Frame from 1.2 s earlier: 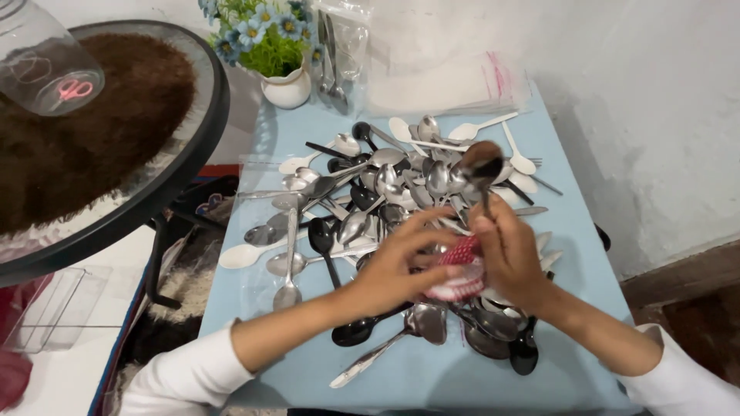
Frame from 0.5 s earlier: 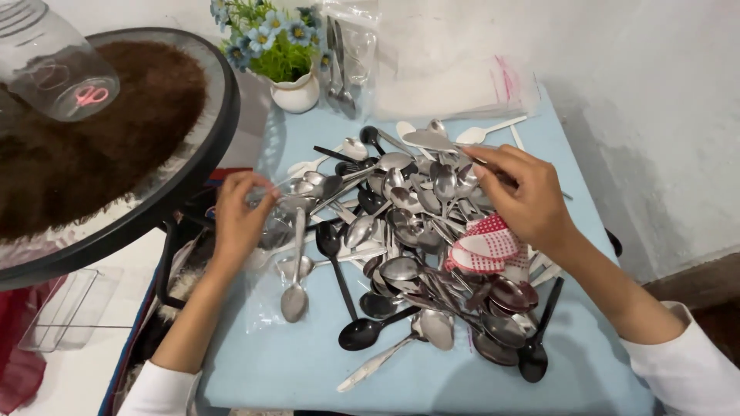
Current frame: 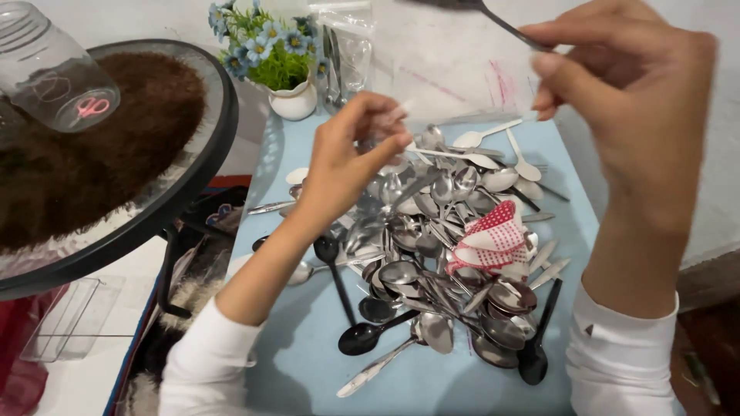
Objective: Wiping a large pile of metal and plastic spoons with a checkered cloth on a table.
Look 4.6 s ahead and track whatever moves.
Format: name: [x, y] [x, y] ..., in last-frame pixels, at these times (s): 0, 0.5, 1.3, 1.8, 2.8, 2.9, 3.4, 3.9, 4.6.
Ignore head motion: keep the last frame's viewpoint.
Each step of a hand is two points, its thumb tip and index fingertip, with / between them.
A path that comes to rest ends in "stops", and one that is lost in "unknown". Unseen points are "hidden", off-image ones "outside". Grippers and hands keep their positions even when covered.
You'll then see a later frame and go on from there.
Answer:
metal spoon: [495, 18] [571, 42] [445, 81] [339, 87] [382, 138] [383, 138] [402, 142] [394, 142] [75, 95]
clear plastic zip bag containing a spoon: [395, 156] [426, 142] [425, 144] [376, 117] [398, 123] [401, 124] [414, 138] [413, 141] [107, 120]
left hand: [408, 136]/[399, 117] [434, 136]/[433, 135] [430, 133]/[433, 133] [360, 78]/[361, 79] [376, 89]/[367, 77] [380, 91]/[386, 82] [384, 102]/[386, 95] [400, 115]/[386, 75] [80, 101]/[68, 65]
right hand: [528, 57]/[533, 24] [709, 4]/[679, 7] [464, 74]/[492, 5] [406, 127]/[405, 84] [434, 102]/[430, 71] [434, 101]/[431, 77] [448, 96]/[443, 87] [452, 82]/[455, 80] [444, 100]/[432, 84]

